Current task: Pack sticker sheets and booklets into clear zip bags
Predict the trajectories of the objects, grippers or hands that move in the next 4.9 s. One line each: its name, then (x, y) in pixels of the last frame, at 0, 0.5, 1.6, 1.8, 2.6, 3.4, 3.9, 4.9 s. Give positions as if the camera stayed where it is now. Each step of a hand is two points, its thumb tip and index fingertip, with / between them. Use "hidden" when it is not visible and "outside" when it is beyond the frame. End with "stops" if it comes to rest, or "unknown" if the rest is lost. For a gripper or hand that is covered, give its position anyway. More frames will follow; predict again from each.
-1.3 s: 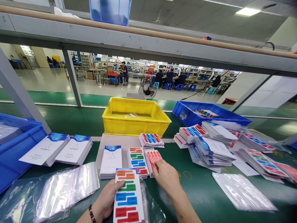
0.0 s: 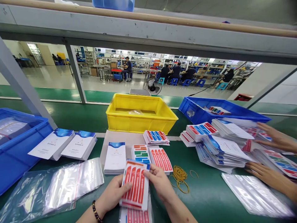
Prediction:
multicolor sticker sheet with booklet: (136, 182) (144, 165) (134, 204) (135, 204) (136, 208) hidden hidden hidden
red sticker sheet: (134, 185) (140, 170) (134, 212) (134, 212) (135, 209) stops
clear zip bag: (136, 214) (136, 209) (135, 207) stops
clear zip bag: hidden hidden hidden hidden (73, 185) (78, 181) (132, 191) (130, 195)
left hand: (133, 183)/(135, 184) (131, 186)/(132, 191) (132, 180)/(127, 184) (133, 181)/(129, 185) (123, 179)/(128, 174) (89, 177)/(86, 185) (131, 185)/(130, 193) (134, 183)/(127, 192)
right hand: (145, 169)/(142, 165) (151, 162)/(150, 157) (137, 183)/(137, 181) (136, 182)/(138, 186) (144, 170)/(142, 168) (143, 172)/(141, 175) (132, 182)/(127, 174) (136, 184)/(138, 190)

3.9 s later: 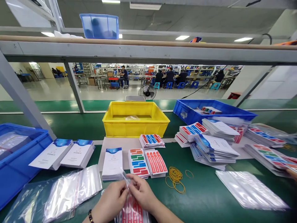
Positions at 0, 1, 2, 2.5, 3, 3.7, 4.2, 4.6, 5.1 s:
clear zip bag: (127, 192) (126, 196) (128, 200) (128, 210) (144, 206) stops
white and blue booklet: (113, 162) (113, 162) (113, 162) (112, 164) (124, 181) (127, 196) stops
left hand: (127, 187)/(127, 196) (130, 186)/(124, 196) (123, 190)/(121, 194) (130, 209)/(131, 212) (118, 174)/(128, 175) (125, 184)/(131, 186) (127, 188)/(132, 188) (128, 189)/(132, 189) (124, 177)/(133, 185)
right hand: (128, 185)/(124, 178) (132, 187)/(134, 193) (133, 185)/(138, 192) (120, 175)/(113, 168) (133, 176)/(128, 175) (143, 155)/(141, 149) (143, 155)/(140, 150) (141, 147)/(143, 150) (145, 145)/(146, 149)

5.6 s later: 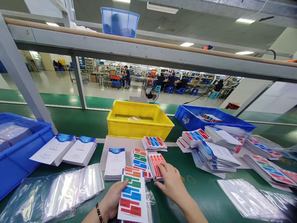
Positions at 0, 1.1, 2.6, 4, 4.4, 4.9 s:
clear zip bag: (150, 206) (150, 206) (137, 213) stops
white and blue booklet: (134, 199) hidden (153, 168) hidden hidden hidden
multicolor sticker sheet: (132, 194) (127, 178) (144, 172) (137, 205) stops
red sticker sheet: (157, 164) (126, 185) (141, 178) (136, 214) (137, 215) (139, 215)
left hand: (131, 178)/(135, 185) (123, 169)/(133, 174) (134, 194)/(133, 196) (133, 182)/(129, 188) (134, 185)/(130, 190) (131, 188)/(132, 179)
right hand: (158, 177)/(157, 166) (133, 199)/(126, 197) (149, 170)/(147, 169) (138, 190)/(136, 182) (136, 186)/(139, 190) (137, 185)/(137, 188)

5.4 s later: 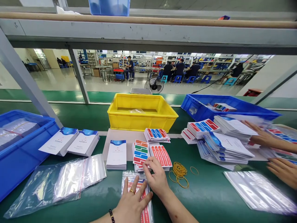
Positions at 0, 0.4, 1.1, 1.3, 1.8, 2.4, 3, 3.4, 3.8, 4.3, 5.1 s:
clear zip bag: (80, 177) (80, 177) (83, 176) (83, 174) (131, 176) (127, 186) (126, 190) (131, 192) (132, 191) (134, 189) (134, 192)
left hand: outside/(153, 194) outside/(154, 193) (93, 175)/(87, 179) (88, 174)/(87, 180) (129, 182)/(129, 187) (131, 172)/(128, 182) (130, 181)/(127, 188) (133, 178)/(128, 187) (136, 184)/(130, 191) (131, 177)/(124, 185) (130, 184)/(126, 186)
right hand: (146, 165)/(143, 167) (141, 168)/(140, 172) (142, 170)/(140, 174) (141, 170)/(139, 174) (133, 174)/(130, 169) (132, 182)/(129, 178) (135, 181)/(138, 188) (134, 180)/(138, 188) (131, 184)/(139, 191) (137, 169)/(142, 181) (139, 186)/(146, 188)

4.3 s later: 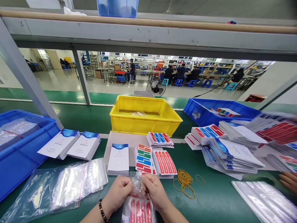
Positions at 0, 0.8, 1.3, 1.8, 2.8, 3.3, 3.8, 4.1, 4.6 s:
clear zip bag: (138, 199) (137, 202) (133, 210) (129, 219) (142, 214) (148, 212) stops
white and blue booklet: (119, 157) (119, 157) (118, 158) (123, 160) (137, 194) (137, 194) (136, 199) stops
multicolor sticker sheet: (144, 159) (144, 159) (144, 159) (144, 159) (144, 158) (150, 149) (136, 193) stops
left hand: (134, 185)/(127, 193) (133, 193)/(129, 195) (139, 216)/(138, 217) (131, 191)/(140, 200) (133, 179)/(139, 185) (132, 176)/(140, 182) (135, 176)/(139, 184) stops
right hand: (141, 176)/(145, 190) (143, 195)/(151, 198) (128, 172)/(122, 168) (129, 168)/(126, 169) (150, 149)/(148, 149) (158, 140)/(157, 139) (159, 161)/(158, 162) (161, 164)/(167, 162) (161, 164)/(166, 170)

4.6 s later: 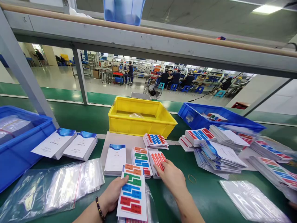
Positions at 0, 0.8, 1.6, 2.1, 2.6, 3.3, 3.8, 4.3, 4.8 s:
clear zip bag: (149, 206) (149, 206) (149, 206) (135, 209) (134, 213) (132, 207) stops
white and blue booklet: (132, 197) (132, 192) (148, 172) (157, 162) hidden hidden hidden hidden hidden
multicolor sticker sheet: (132, 191) (132, 187) (136, 186) (145, 164) (136, 182) (132, 205) (131, 206) (135, 206) (133, 206)
red sticker sheet: (159, 161) (163, 165) (134, 191) (140, 168) (134, 187) (131, 213) (129, 214) (135, 213) (132, 213)
left hand: (132, 175)/(135, 182) (129, 172)/(134, 178) (135, 184)/(139, 188) (133, 192)/(136, 196) (133, 182)/(131, 187) (131, 178)/(130, 182) stops
right hand: (157, 164)/(161, 170) (165, 160)/(164, 163) (143, 175)/(141, 173) (152, 163)/(152, 160) (141, 174)/(139, 164) (136, 191)/(131, 184) (135, 194)/(131, 192) (137, 186)/(135, 176) (136, 182)/(139, 186)

